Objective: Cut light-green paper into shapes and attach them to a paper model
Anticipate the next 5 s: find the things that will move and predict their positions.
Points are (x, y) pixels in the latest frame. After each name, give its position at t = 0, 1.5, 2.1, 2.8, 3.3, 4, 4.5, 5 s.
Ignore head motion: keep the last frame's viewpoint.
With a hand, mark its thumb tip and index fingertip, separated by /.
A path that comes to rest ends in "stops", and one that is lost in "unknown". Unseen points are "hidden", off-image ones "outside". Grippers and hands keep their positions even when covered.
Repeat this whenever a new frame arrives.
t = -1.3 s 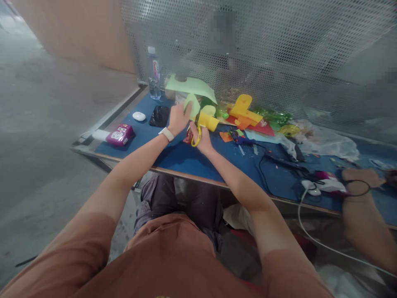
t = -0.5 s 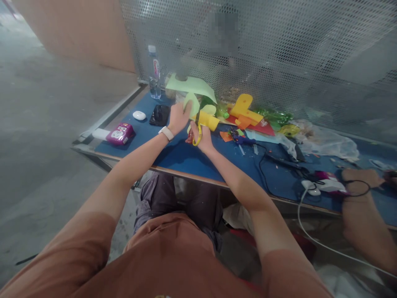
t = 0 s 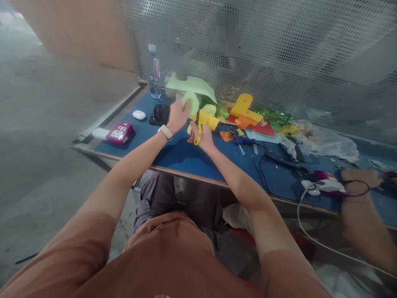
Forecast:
yellow-handled scissors: (198, 129) (202, 127) (203, 126) (206, 125) stops
left hand: (194, 96)/(186, 110) (197, 95)/(186, 110) (193, 96)/(184, 110) (194, 98)/(187, 111) (194, 99)/(187, 110) (196, 99)/(187, 111) (196, 104)/(186, 114) (198, 104)/(187, 114)
right hand: (184, 116)/(191, 132) (191, 112)/(197, 133) (190, 114)/(200, 132) (193, 112)/(204, 131) (194, 112)/(203, 130) unknown

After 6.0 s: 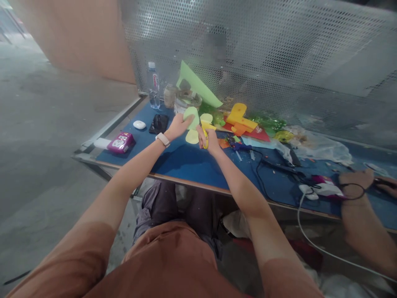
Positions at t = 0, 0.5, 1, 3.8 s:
left hand: (196, 115)/(185, 124) (197, 116)/(185, 124) (195, 117)/(185, 125) (199, 121)/(194, 125)

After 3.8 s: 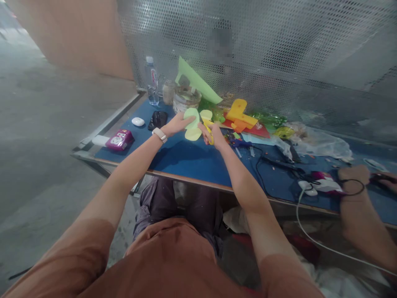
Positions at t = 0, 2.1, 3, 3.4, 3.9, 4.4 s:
small light-green paper cutout: (192, 118) hidden (191, 125) stops
right hand: (191, 122)/(204, 133) (193, 126)/(208, 135) (193, 130)/(210, 137) (194, 131)/(210, 136) (193, 133)/(210, 138) (194, 135)/(211, 138)

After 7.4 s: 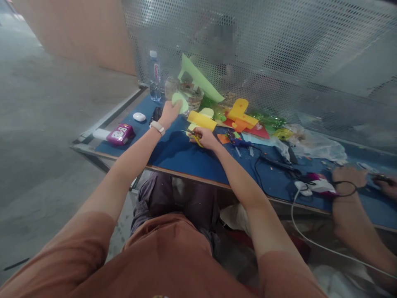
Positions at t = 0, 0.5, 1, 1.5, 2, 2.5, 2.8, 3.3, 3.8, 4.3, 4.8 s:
small light-green paper cutout: (180, 102) (180, 103) (180, 103) (188, 109) (198, 124) (201, 121) (200, 119) (201, 119) (201, 114) (198, 114) (197, 114)
yellow-handled scissors: (195, 137) (195, 136) (206, 129) (229, 116) (214, 121) (220, 121) (217, 122) stops
left hand: (184, 99)/(176, 109) (185, 100)/(177, 109) (186, 100)/(177, 108) (195, 106)/(185, 114) (205, 127)/(195, 130) (203, 123)/(194, 128) (200, 115)/(194, 120) (201, 118)/(196, 122) (201, 117)/(194, 124) (204, 119)/(195, 126) (202, 120)/(196, 126)
right hand: (185, 142)/(194, 137) (186, 139)/(197, 135) (190, 138)/(203, 134) (212, 115)/(224, 119) (196, 120)/(210, 125) (205, 113)/(216, 123) (201, 116)/(212, 124) (202, 115)/(215, 123) (202, 114)/(214, 123) (199, 116)/(212, 124) (198, 116)/(212, 124)

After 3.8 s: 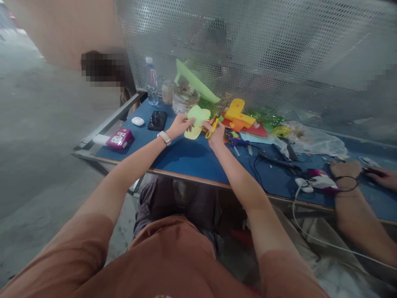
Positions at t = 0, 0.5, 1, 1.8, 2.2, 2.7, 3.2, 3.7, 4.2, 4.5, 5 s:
small light-green paper cutout: (198, 116) (195, 116) (194, 116) (194, 116) (194, 116) (193, 116) (192, 115) (192, 114) (190, 111) (190, 113) (192, 115)
yellow-handled scissors: (215, 123) (214, 123) (214, 123) (214, 124) (214, 123) (213, 123) (208, 126) (206, 128) stops
left hand: (198, 119)/(192, 126) (201, 121)/(193, 128) (200, 122)/(194, 128) (201, 122)/(194, 127) (203, 121)/(194, 127) (200, 121)/(194, 128) (196, 114)/(188, 125) (198, 113)/(189, 123) (195, 110)/(184, 122) (196, 112)/(186, 122) (196, 115)/(187, 123)
right hand: (199, 116)/(211, 124) (196, 118)/(209, 125) (195, 118)/(209, 125) (196, 117)/(209, 125) (196, 117)/(209, 125) (195, 118)/(208, 125) (194, 116)/(204, 126) (194, 115)/(199, 126) (190, 123)/(199, 130) stops

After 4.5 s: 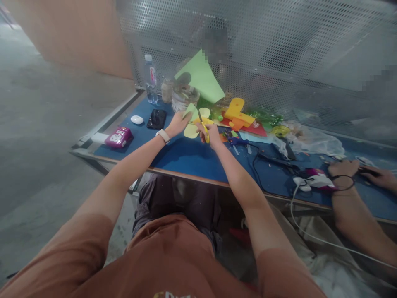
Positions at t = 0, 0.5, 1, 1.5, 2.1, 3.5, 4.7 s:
right hand: (190, 120)/(196, 128) (191, 120)/(196, 128) (192, 122)/(200, 130) (192, 122)/(199, 130) (191, 124)/(199, 130) (193, 124)/(203, 132) (193, 124)/(204, 133)

